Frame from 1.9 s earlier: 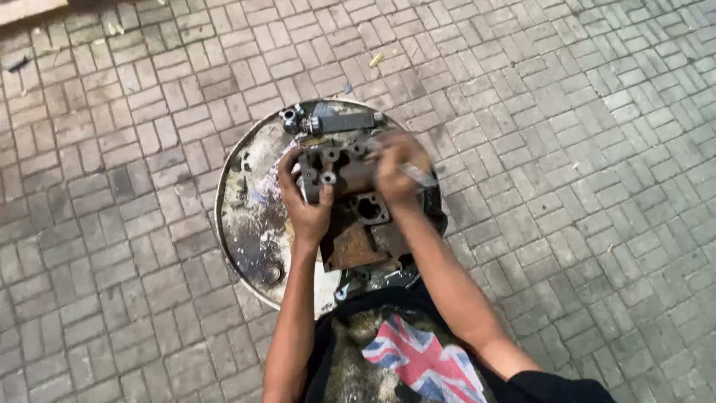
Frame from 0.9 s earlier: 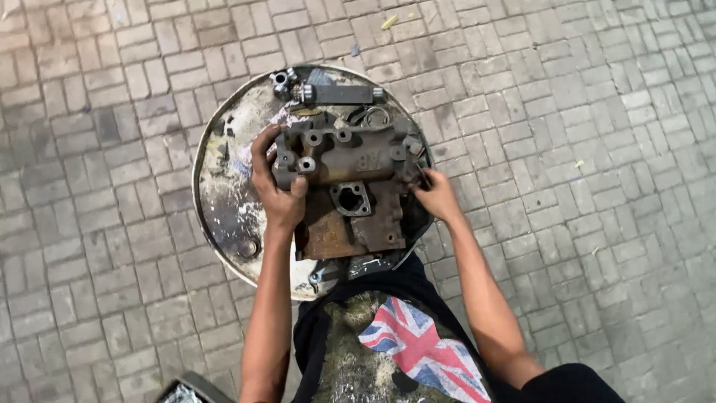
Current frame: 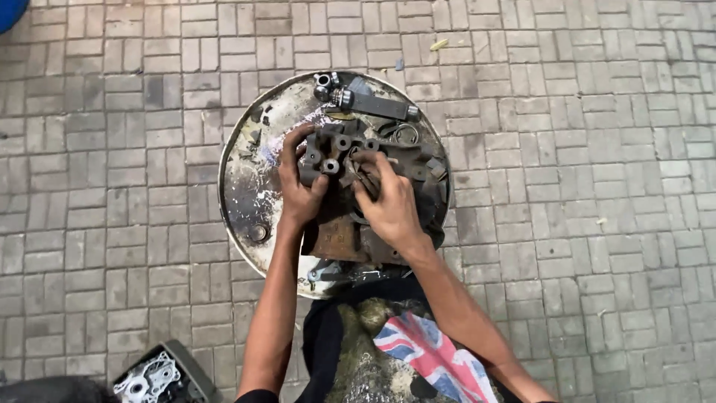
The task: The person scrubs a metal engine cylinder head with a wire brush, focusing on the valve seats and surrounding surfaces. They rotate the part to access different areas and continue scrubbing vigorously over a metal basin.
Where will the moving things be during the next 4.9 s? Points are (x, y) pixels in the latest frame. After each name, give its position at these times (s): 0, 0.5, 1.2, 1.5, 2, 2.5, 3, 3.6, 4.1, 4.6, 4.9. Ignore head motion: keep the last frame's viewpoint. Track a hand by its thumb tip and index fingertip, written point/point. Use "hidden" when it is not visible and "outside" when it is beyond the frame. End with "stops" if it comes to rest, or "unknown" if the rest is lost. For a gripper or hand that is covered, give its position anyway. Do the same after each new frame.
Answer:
rusty metal engine block: (358, 196) (346, 195) (349, 202) (349, 200) (353, 198) (353, 198) (353, 198) (353, 198) (349, 209) stops
grey-brown rag: (364, 179) (356, 179) (385, 179) (381, 207) (373, 214) (372, 221) (380, 222) (377, 205) (373, 204) (368, 194) (366, 189)
thin screwdriver: (378, 162) (369, 160) (449, 166) (418, 192) (408, 209) (410, 220) hidden hidden hidden hidden hidden
left hand: (331, 181)/(312, 127) (328, 178)/(311, 128) (328, 180)/(310, 129) (330, 181)/(311, 129) (342, 216)/(339, 199) (361, 241)/(353, 229) (364, 238)/(374, 233) (288, 174)/(284, 141) (300, 172)/(316, 131) stops
right hand: (355, 178)/(354, 153) (352, 173)/(343, 157) (407, 151)/(410, 130) (389, 177)/(390, 165) (374, 205)/(384, 173) (361, 219)/(378, 199) (374, 251)/(380, 208) (364, 153)/(351, 146) (362, 162)/(345, 131) (356, 163)/(352, 136) (346, 167)/(357, 143)

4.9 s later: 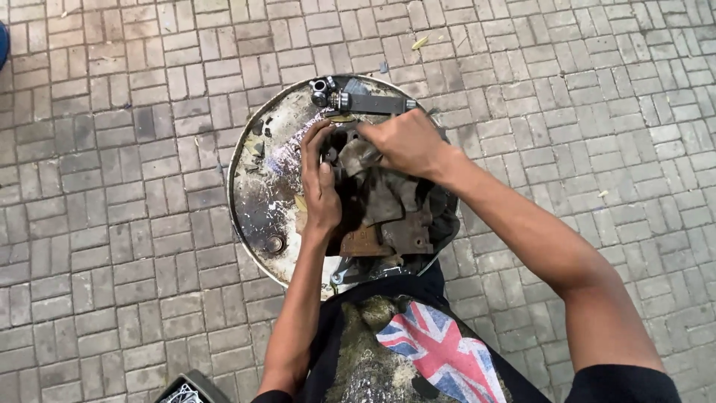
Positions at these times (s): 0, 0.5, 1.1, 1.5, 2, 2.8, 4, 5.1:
grey-brown rag: (383, 181) (438, 149) (390, 173) (399, 153) (400, 147) (400, 157) (422, 169) (404, 175)
right hand: (360, 162)/(368, 137) (469, 127)/(479, 127) (393, 177)/(394, 155) (390, 194)/(373, 156) (396, 185)/(376, 162) (389, 203)/(368, 156) (429, 160)/(425, 143) (376, 219)/(362, 185)

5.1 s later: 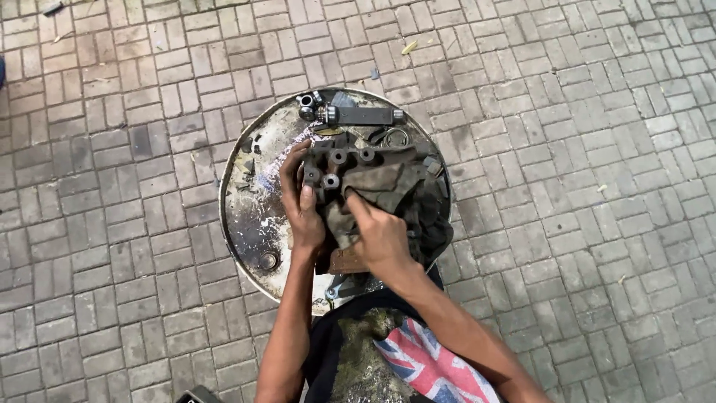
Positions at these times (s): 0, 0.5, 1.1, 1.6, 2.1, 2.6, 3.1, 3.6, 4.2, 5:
rusty metal engine block: (364, 207) (366, 209) (369, 215) (372, 215) (370, 212) (373, 213) (377, 209) (377, 213) (375, 200) (376, 194)
grey-brown rag: (389, 190) (429, 217) (426, 175) (430, 182) (433, 185) (426, 171) (444, 129) (368, 127) stops
thin screwdriver: hidden hidden hidden hidden hidden (423, 212) (423, 212) (423, 212) (421, 186) (418, 149)
black cloth: (434, 229) (434, 229) (434, 229) (434, 229) (427, 229) (418, 235) stops
left hand: (306, 187)/(305, 150) (305, 187)/(297, 151) (308, 192)/(303, 157) (306, 195)/(301, 157) (316, 188)/(305, 152) (311, 191)/(304, 157) (317, 191)/(308, 159) (312, 194)/(304, 160) (314, 186)/(301, 151) (307, 191)/(294, 167)
right hand: (365, 235)/(349, 201) (428, 233)/(436, 212) (400, 178)/(403, 163) (416, 198)/(417, 176) (420, 221)/(423, 204) (417, 181)/(426, 164) (472, 126)/(473, 119) (419, 158)/(422, 136) (400, 188)/(394, 180) (406, 164)/(399, 164)

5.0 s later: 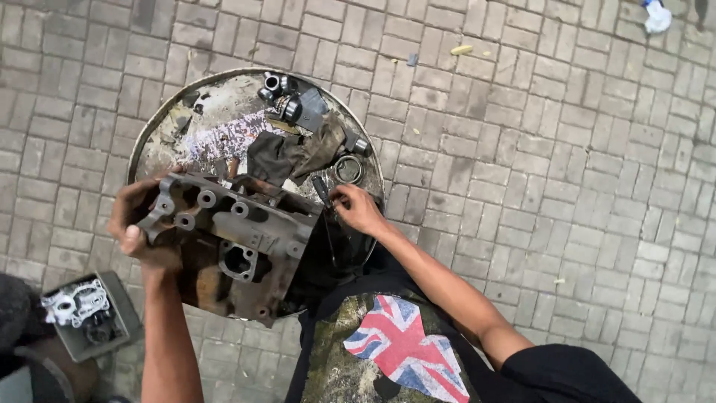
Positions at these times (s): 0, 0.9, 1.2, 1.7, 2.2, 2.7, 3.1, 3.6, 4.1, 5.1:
rusty metal engine block: (235, 249) (234, 248) (235, 252) (235, 249) (229, 250) (225, 260) (224, 261) (232, 255) (238, 249) (228, 261)
grey-brown rag: (319, 146) (319, 146) (301, 158) (281, 139) (282, 130) stops
thin screwdriver: (326, 210) (336, 242) stops
black cloth: (333, 257) (333, 257) (333, 257) (333, 257) (340, 269) (337, 264) (331, 273) (347, 245) (334, 258) (338, 279)
left hand: (136, 229)/(152, 187) (129, 238)/(155, 195) (132, 234)/(159, 191) (134, 231)/(162, 190) (136, 231)/(165, 186) (126, 234)/(162, 188) (126, 237)/(163, 191) (127, 238)/(167, 192) (135, 234)/(170, 190) (163, 218)/(146, 203)
right hand: (335, 202)/(329, 197) (315, 183)/(304, 173) (315, 166)/(306, 159) (300, 126)/(286, 109) (340, 291)/(340, 261) (323, 277)/(325, 260) (318, 301)/(329, 289) (367, 265)/(352, 238) (340, 275)/(329, 242) (300, 278)/(300, 277)

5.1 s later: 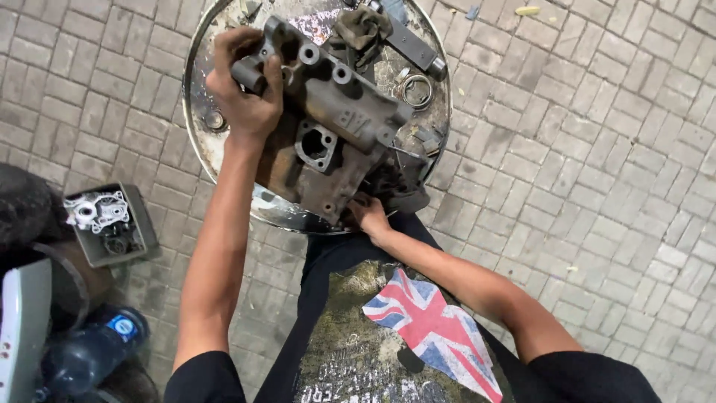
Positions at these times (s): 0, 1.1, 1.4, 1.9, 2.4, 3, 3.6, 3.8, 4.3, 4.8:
rusty metal engine block: (324, 125) (309, 139) (307, 141) (304, 139) (293, 143) (289, 140) (299, 140) stops
wire brush: hidden hidden (382, 201) (413, 196) (339, 179) (345, 165) (322, 149) (331, 153) (307, 140) (347, 155)
left hand: (274, 53)/(256, 34) (271, 68)/(254, 51) (271, 71)/(254, 48) (249, 99)/(257, 37) (250, 93)/(269, 36) (234, 88)/(270, 22) (258, 88)/(274, 15) (262, 88)/(278, 14) (261, 92)/(280, 20) (262, 93)/(280, 20)
right hand: (347, 199)/(344, 200) (364, 194)/(367, 192) (367, 193)/(370, 184) (405, 221)/(396, 214) (347, 212)/(363, 185) (364, 195)/(371, 167) (345, 180)/(344, 158) (348, 177)/(351, 150) (320, 162)/(318, 137) (366, 187)/(370, 161)

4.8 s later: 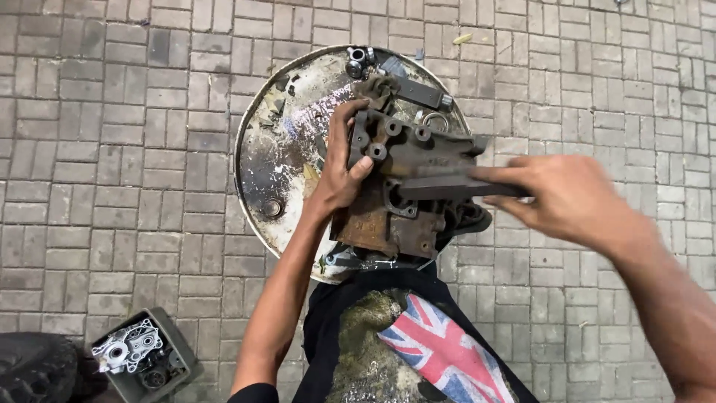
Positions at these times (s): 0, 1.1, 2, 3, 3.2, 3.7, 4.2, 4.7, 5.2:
wire brush: (453, 187) (444, 186) (407, 188) (402, 191) (437, 188) (396, 184) (419, 169) (390, 183) (423, 159)
left hand: (371, 160)/(361, 99) (372, 162)/(363, 102) (371, 160)/(366, 105) (371, 166)/(361, 100) (373, 171)/(364, 100) (359, 188)/(360, 101) (358, 183)/(359, 101) (365, 181)/(358, 104) (360, 175)/(359, 105)
right hand: (486, 207)/(475, 185) (476, 203)/(472, 187) (425, 200)/(411, 171) (422, 204)/(412, 180) (458, 202)/(450, 182) (420, 189)/(412, 175) (447, 180)/(436, 164) (416, 187)/(407, 172) (453, 170)/(429, 139)

